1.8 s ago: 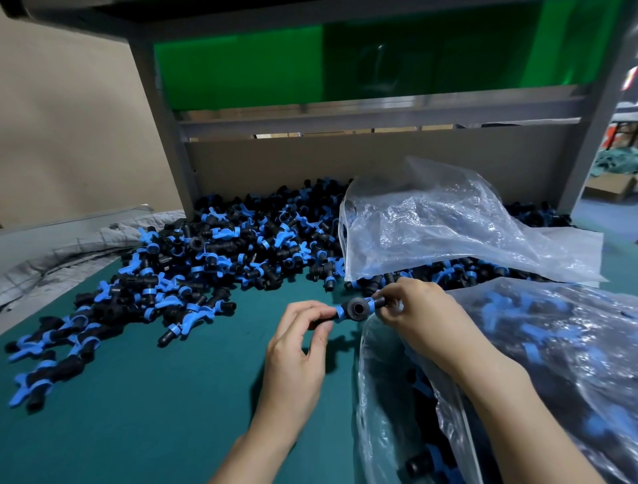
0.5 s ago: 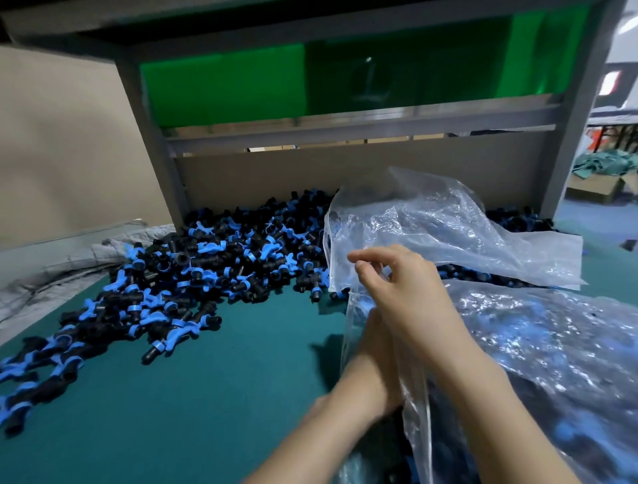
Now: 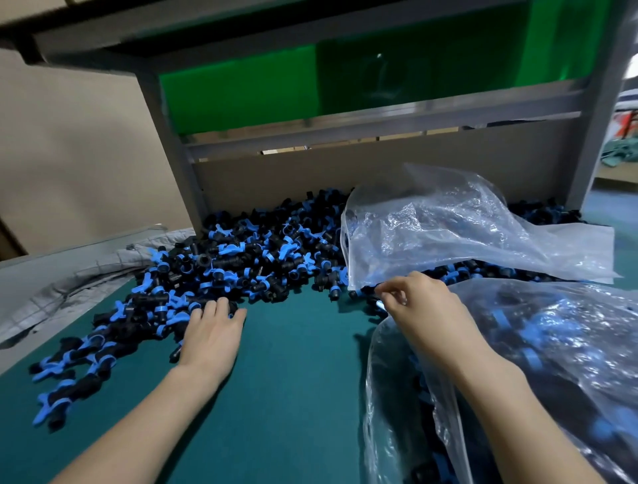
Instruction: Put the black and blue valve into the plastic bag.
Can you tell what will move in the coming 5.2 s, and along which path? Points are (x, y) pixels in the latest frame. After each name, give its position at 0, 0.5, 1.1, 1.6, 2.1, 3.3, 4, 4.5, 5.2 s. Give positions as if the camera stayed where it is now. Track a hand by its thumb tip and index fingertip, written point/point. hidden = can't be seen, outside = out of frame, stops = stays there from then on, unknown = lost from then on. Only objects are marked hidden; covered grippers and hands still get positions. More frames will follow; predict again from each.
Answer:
clear plastic bag of valves: (523, 379) (534, 378) (537, 374) (532, 373) (528, 372) (543, 370) (522, 376) (527, 371) (523, 370)
black and blue valve: (219, 308) (341, 308) (350, 311) (348, 307) (348, 311) hidden hidden hidden hidden
black and blue valve: (178, 350) (178, 350) (178, 350) (178, 350) (178, 350) (178, 350) (198, 339) (314, 301) (327, 314)
left hand: (219, 336)/(239, 299) (318, 317)/(323, 307) (334, 327)/(335, 307) (332, 328)/(331, 302) (333, 329)/(331, 302) unknown
right hand: (387, 291)/(372, 289) (376, 303)/(370, 297) (376, 304)/(371, 294) (374, 307)/(375, 302) (374, 309)/(377, 302) (380, 258)/(368, 233) (390, 298)/(376, 285) (378, 304)/(373, 285) (375, 307)/(370, 299)

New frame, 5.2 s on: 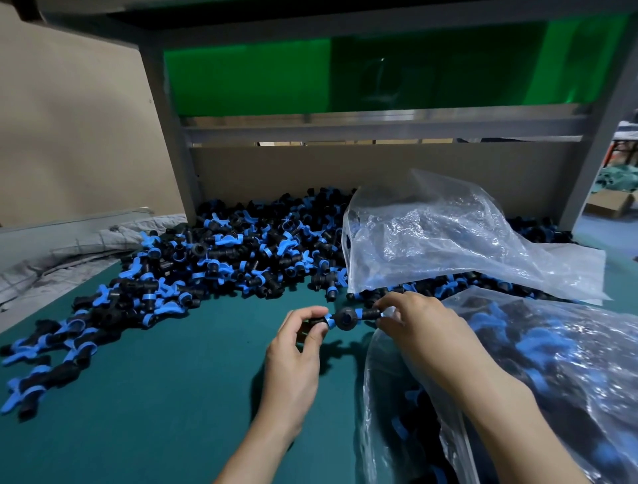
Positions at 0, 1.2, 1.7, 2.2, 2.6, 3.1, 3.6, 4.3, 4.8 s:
clear plastic bag of valves: (523, 386) hidden hidden hidden (530, 402) (534, 404) (530, 406) stops
black and blue valve: hidden hidden hidden (264, 286) (264, 284) (283, 288) (344, 311) (348, 311) (346, 317)

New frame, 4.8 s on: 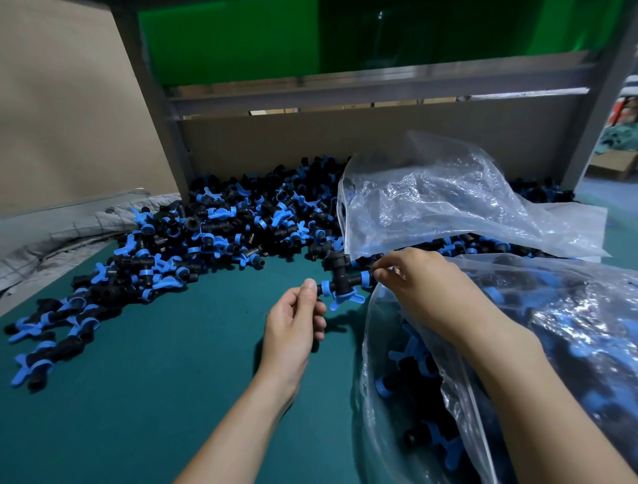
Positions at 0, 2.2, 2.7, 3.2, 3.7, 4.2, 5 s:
clear plastic bag of valves: (523, 362) (568, 367) (563, 365) (538, 359) (526, 353) (532, 347) (528, 356)
black and blue valve: hidden hidden hidden hidden (293, 241) (295, 236) (296, 264)
right hand: (377, 268)/(371, 270) (388, 212)/(366, 206) (388, 211)/(368, 203) (389, 227)/(372, 219) (397, 273)/(382, 263) stops

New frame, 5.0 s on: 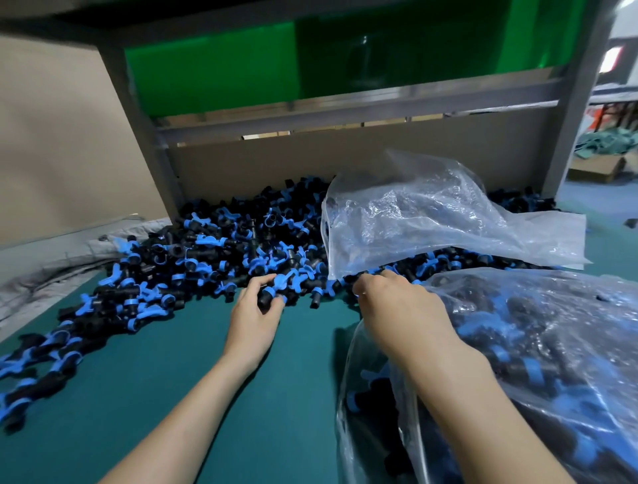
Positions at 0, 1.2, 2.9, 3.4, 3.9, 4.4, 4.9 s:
clear plastic bag of valves: (508, 371) (499, 375) (519, 383) (521, 374) (517, 374) (500, 369) (493, 362)
black and blue valve: (280, 286) (327, 311) hidden hidden hidden hidden hidden
black and blue valve: hidden hidden (273, 295) (273, 295) (273, 295) (277, 289) (305, 295)
left hand: (280, 296)/(278, 277) (298, 312)/(299, 308) (355, 328)/(358, 321) unknown
right hand: (373, 292)/(361, 284) (364, 304)/(361, 305) (359, 241)/(345, 216) (360, 230)/(344, 209) (360, 231)/(341, 217) (365, 282)/(348, 275) (353, 291)/(359, 286)

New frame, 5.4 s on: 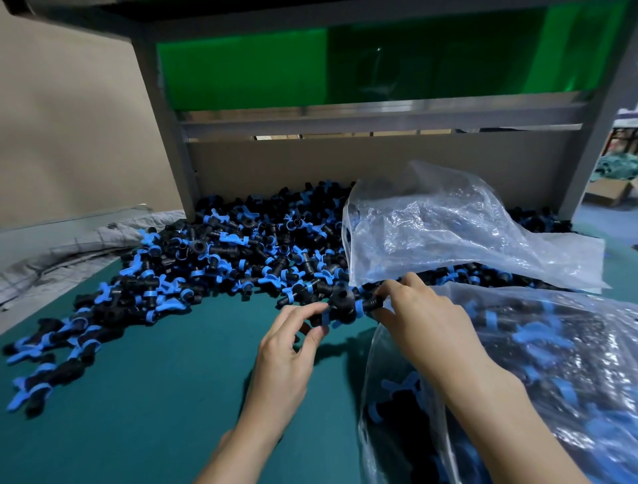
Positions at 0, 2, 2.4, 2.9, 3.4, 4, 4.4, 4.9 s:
black and blue valve: hidden (297, 293) (297, 293) (297, 293) (299, 291) (302, 288) (338, 301) (345, 308)

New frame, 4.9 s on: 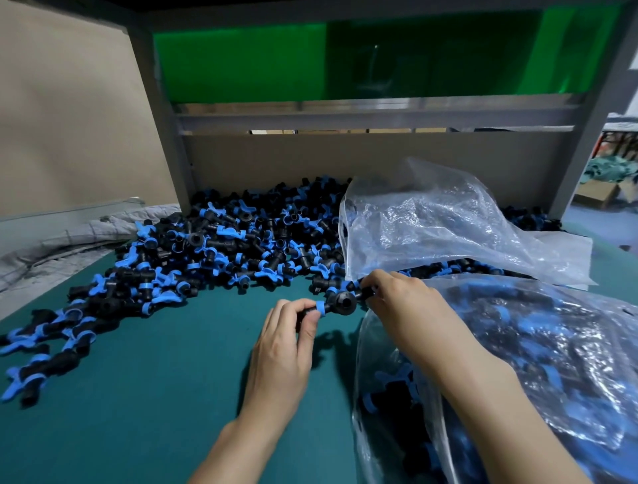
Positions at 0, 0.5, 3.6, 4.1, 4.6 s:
clear plastic bag of valves: (513, 374) (511, 374) outside (517, 406) (512, 387)
right hand: (372, 291)/(366, 288) (370, 294)/(364, 289) (433, 318)/(390, 342) (411, 277)/(370, 306) (402, 280)/(379, 312)

